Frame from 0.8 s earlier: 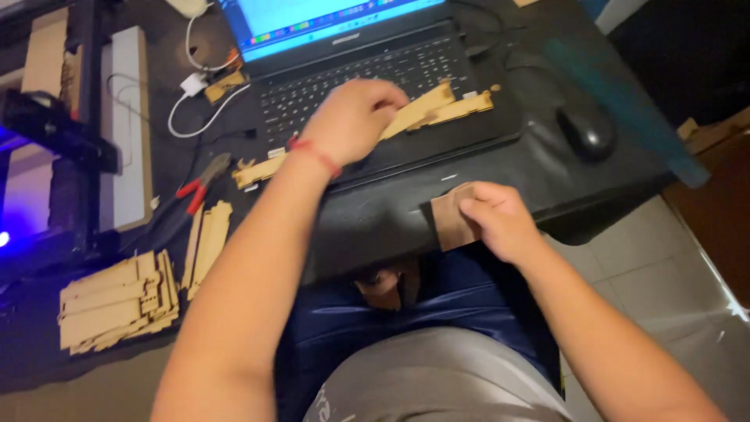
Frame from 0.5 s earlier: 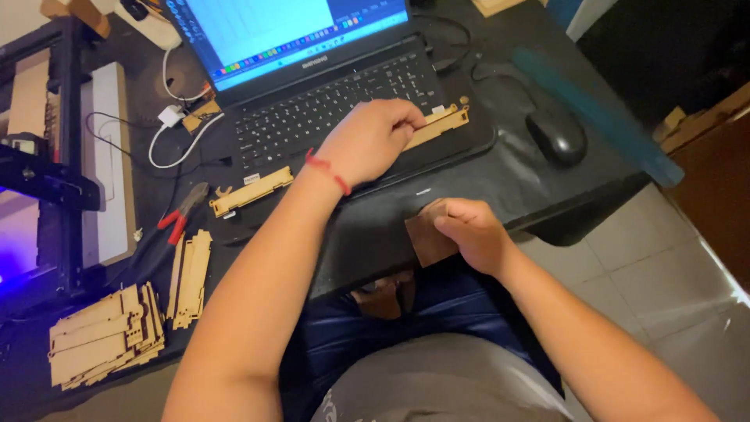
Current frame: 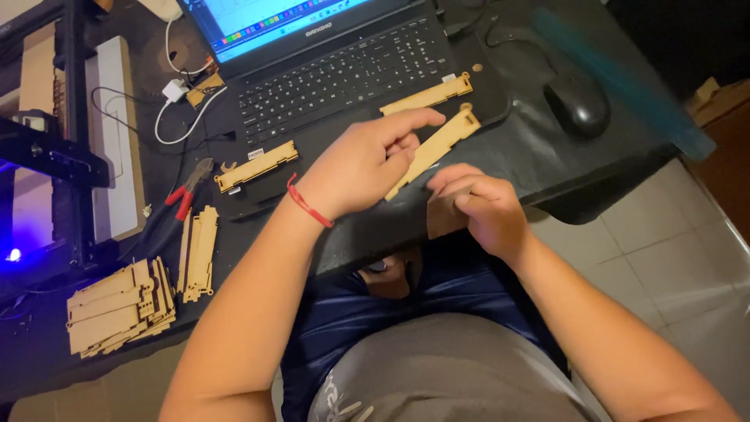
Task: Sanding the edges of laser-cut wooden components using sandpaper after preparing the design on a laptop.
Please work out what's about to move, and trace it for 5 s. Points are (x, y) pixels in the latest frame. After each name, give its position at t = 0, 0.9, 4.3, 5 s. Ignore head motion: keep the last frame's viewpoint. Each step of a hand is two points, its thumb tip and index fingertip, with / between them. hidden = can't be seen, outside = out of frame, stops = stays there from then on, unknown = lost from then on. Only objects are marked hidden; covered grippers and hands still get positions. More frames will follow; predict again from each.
narrow laser-cut wooden strip: (431, 152) (459, 227) (147, 287) (361, 299)
brown sandpaper piece: (446, 212) (503, 222) hidden (381, 243)
left hand: (403, 154)/(438, 127) (431, 242)/(444, 235) (137, 318)/(152, 281) (371, 321)/(371, 323)
right hand: (454, 196)/(444, 201) (516, 204)/(498, 202) (512, 179)/(500, 173) (384, 286)/(364, 279)

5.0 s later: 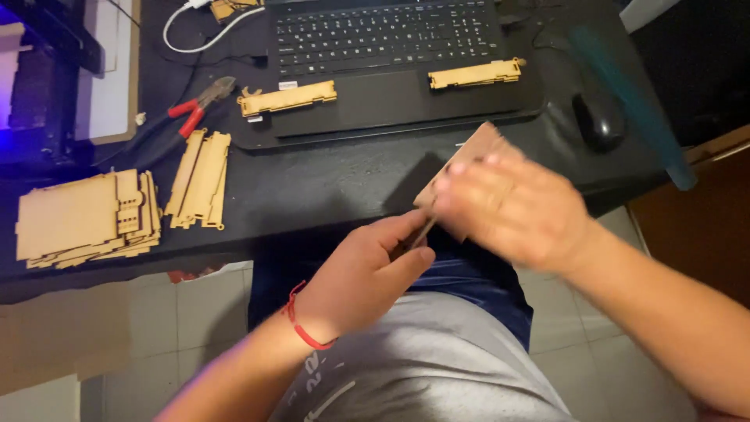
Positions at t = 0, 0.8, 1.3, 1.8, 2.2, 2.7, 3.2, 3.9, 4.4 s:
narrow laser-cut wooden strip: (422, 231) (501, 254) (535, 242) (548, 240) (541, 254) (557, 223) (540, 203) (527, 202) (533, 188)
brown sandpaper piece: (469, 173) (560, 197) (681, 169) (708, 185) (676, 218) (619, 227) (560, 242) (593, 198) (558, 191)
left hand: (430, 253)/(427, 255) (509, 257)/(527, 236) (512, 269)/(546, 252) (537, 278)/(545, 288) (531, 277)/(533, 289) (519, 222)/(563, 224) (471, 180)/(567, 197) (515, 222)/(501, 216) (515, 207)/(479, 234)
right hand: (460, 216)/(439, 207) (595, 184)/(551, 181) (656, 219)/(658, 219) (656, 245)/(644, 232) (600, 276)/(616, 294) (562, 286)/(571, 298) (549, 310)/(534, 300) (628, 194)/(594, 154) (597, 186)/(559, 153)

